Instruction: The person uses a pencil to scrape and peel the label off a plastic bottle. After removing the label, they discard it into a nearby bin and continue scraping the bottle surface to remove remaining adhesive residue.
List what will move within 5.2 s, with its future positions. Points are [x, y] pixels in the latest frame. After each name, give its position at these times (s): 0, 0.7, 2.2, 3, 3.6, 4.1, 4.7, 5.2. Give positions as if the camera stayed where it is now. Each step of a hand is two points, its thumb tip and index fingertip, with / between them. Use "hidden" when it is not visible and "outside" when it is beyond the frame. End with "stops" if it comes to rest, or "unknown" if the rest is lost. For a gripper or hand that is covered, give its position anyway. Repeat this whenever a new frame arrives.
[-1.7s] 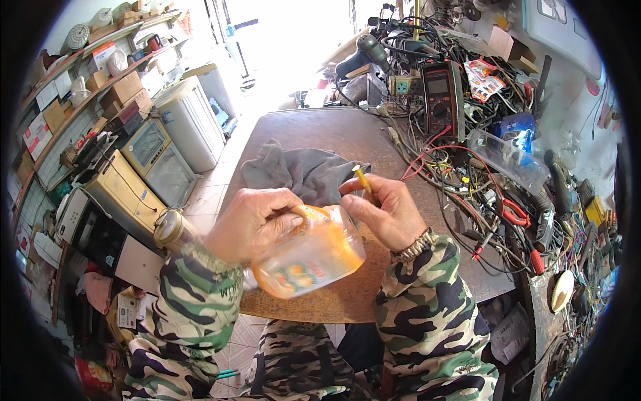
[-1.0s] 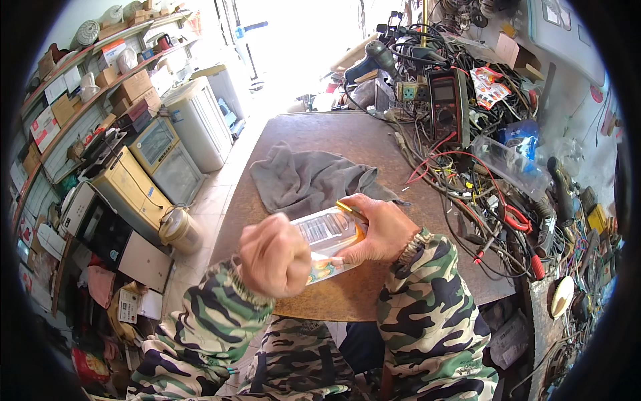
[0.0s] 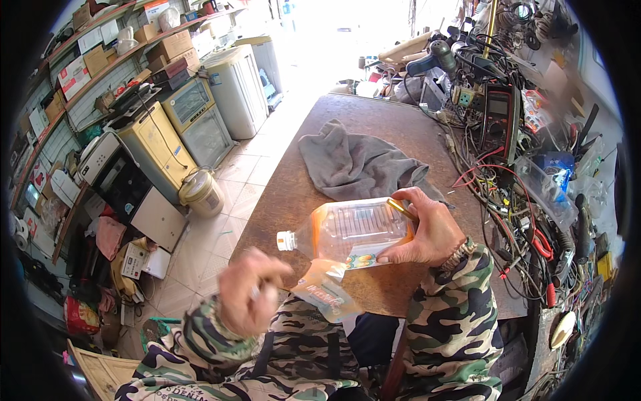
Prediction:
clear plastic bottle: [353, 235] [358, 226] [360, 211] [362, 212] [363, 213] [362, 199] [366, 186] [369, 186]
orange printed bottle label: [329, 283] [336, 287] [371, 276] [370, 275] [374, 276] [368, 252] [371, 241] [373, 251]
yellow pencil-like craft knife: [399, 208] [397, 201] [383, 235] [396, 239] [390, 251] [399, 246] [398, 244] [417, 227]
left hand: [274, 276]/[288, 266] [345, 256]/[361, 188] [362, 219]/[361, 187] [356, 217]/[369, 192] [363, 242]/[369, 185] [343, 228]/[349, 168] [352, 211]/[346, 163] [360, 220]/[346, 163]
right hand: [378, 261]/[396, 198] [382, 246]/[390, 193] [360, 263]/[382, 240] [390, 241]/[384, 217] [392, 245]/[392, 232] [410, 250]/[407, 238] [392, 240]/[394, 209] [405, 225]/[416, 210]

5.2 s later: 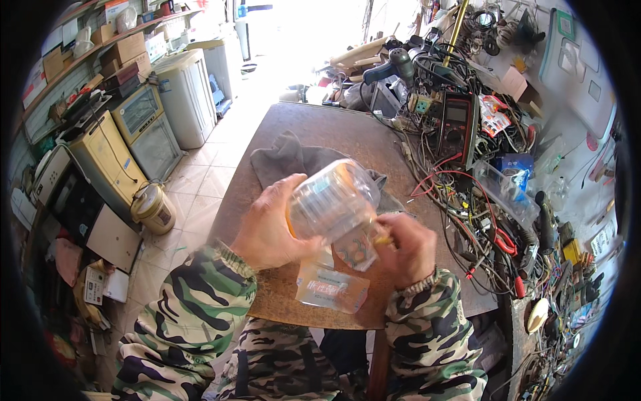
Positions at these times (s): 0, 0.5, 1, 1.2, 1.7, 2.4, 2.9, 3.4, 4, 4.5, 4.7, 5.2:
clear plastic bottle: [329, 203] [339, 228] [340, 230] [337, 231] [342, 232] [342, 232] [342, 248] [341, 250] [341, 250] [334, 254] [352, 239] [336, 222]
orange printed bottle label: [339, 269] [339, 285] [344, 291] [343, 294] [349, 291] [345, 295] [342, 305] [339, 308] [340, 309] [341, 312] [342, 265] [317, 180]
yellow pencil-like craft knife: [382, 241] [395, 217] [400, 221] [397, 220] [400, 221] [396, 218] [386, 221] [379, 222] [381, 223] [381, 222] [399, 220] [384, 228]
left hand: [322, 239]/[303, 179] [307, 234]/[308, 206] [314, 262]/[315, 203] [310, 264]/[311, 202] [313, 262]/[312, 203] [322, 258]/[309, 211] [357, 212]/[352, 202] [359, 208]/[357, 204] [357, 207]/[354, 203] [346, 197]/[343, 193] [353, 179]/[353, 174] [293, 138]/[298, 132]
right hand: [369, 240]/[378, 224] [379, 224]/[393, 211] [383, 226]/[390, 205] [383, 224]/[390, 202] [386, 222]/[394, 202] [378, 225]/[389, 206] [359, 239]/[377, 219] [357, 240]/[373, 221] [356, 242]/[372, 222] [356, 244]/[374, 223] [363, 246]/[383, 222] [356, 254]/[382, 228]

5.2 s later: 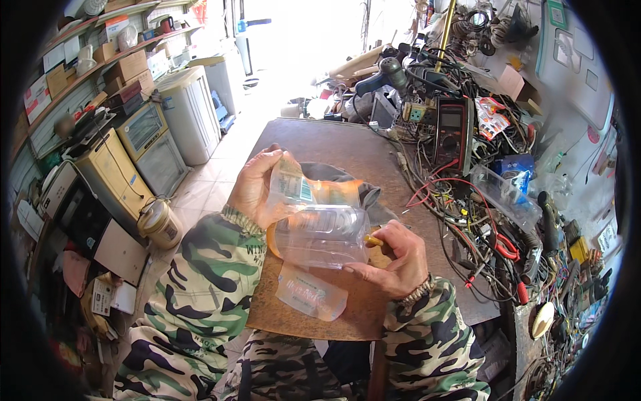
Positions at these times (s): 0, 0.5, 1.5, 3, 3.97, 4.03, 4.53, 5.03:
clear plastic bottle: [319, 237] [334, 251] [401, 202] [411, 193] stops
orange printed bottle label: [306, 195] [313, 206] [272, 196] [277, 205] [260, 227] [261, 227] [249, 232] [194, 314]
yellow pencil-like craft knife: [374, 241] [377, 247] [443, 213] [355, 247] [365, 248] stops
left hand: [281, 156]/[285, 150] [289, 158]/[294, 153] [181, 152]/[184, 145] [267, 223]/[266, 207] [271, 224]/[256, 228] [267, 225]/[255, 228] [234, 213]/[230, 200] [166, 284]/[175, 298]
right hand: [346, 267]/[372, 240] [352, 275]/[373, 224] [411, 228]/[433, 210] [352, 244]/[374, 237] [368, 240]/[388, 233] [367, 241]/[388, 234] [365, 241]/[384, 234] [402, 227]/[409, 220]

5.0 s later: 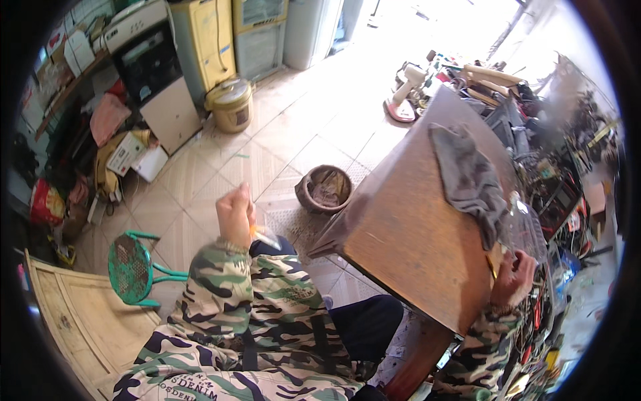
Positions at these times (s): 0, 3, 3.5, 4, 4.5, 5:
orange printed bottle label: [262, 235] hidden [316, 200] [283, 230] [279, 327] [311, 372]
small white and metal part: hidden hidden [331, 184] [297, 218] hidden hidden
small white and metal part: hidden hidden hidden [283, 204] [287, 281] hidden
left hand: [242, 183]/[245, 205] [328, 206]/[328, 208] [324, 181]/[332, 179] [283, 212]/[298, 210] [294, 290]/[314, 282] [340, 339]/[355, 336]

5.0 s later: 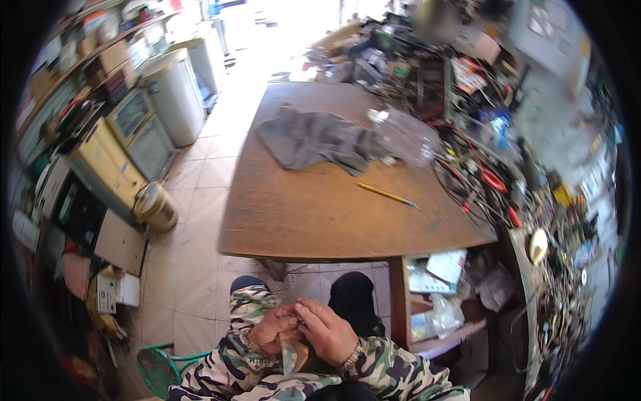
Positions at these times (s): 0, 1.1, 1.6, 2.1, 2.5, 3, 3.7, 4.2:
orange printed bottle label: [292, 355] [336, 344] [324, 340] [311, 316] [309, 341] [294, 311] [264, 299] [245, 235]
small white and metal part: hidden [352, 310] [355, 307] [340, 315] [392, 264] [449, 190] stops
small white and metal part: hidden [340, 303] [326, 299] [331, 315] [387, 256] [443, 177] stops
left hand: [293, 317]/[312, 310] [335, 300]/[345, 302] [318, 296]/[334, 296] [331, 313]/[333, 309] [302, 300]/[306, 310] [271, 277]/[277, 293] [267, 304]/[276, 294] [249, 234]/[245, 234]
right hand: [302, 328]/[299, 304] [352, 318]/[356, 296] [355, 312]/[356, 294] [341, 317]/[339, 308] [426, 246]/[428, 237] [302, 334]/[316, 312] [274, 321]/[264, 298] [274, 243]/[286, 205]

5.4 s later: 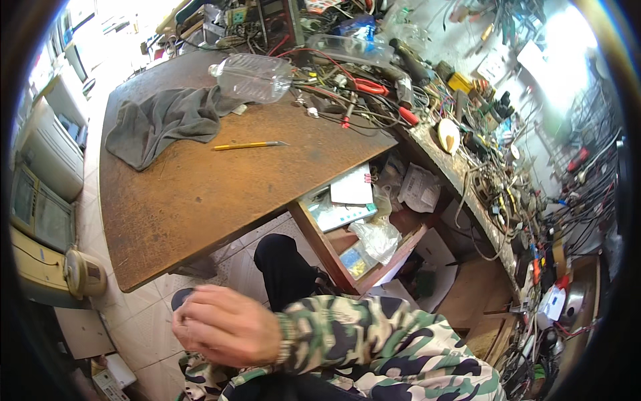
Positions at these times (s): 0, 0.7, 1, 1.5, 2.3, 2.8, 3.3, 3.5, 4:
clear plastic bottle: [253, 77] [253, 77] [253, 77] [253, 77] [262, 79] [201, 175] [202, 177] [201, 179] [200, 171]
yellow pencil-like craft knife: [249, 145] [249, 145] [249, 145] [249, 145] [249, 145] [261, 146] [272, 147] [265, 147] [261, 159]
left hand: [191, 308]/[192, 305] [162, 219]/[162, 217] [177, 225]/[177, 225] [184, 227]/[182, 228] [185, 159]/[178, 152] [124, 149]/[113, 126] [205, 206]/[164, 143] [199, 209]/[163, 148] [194, 210]/[165, 148]
right hand: [197, 334]/[194, 318] [399, 255]/[396, 258] [399, 246]/[397, 245] [348, 178]/[351, 178] [273, 103]/[292, 57] [251, 199]/[230, 123] [277, 144]/[273, 124] [271, 144]/[268, 135] [267, 153]/[269, 143]

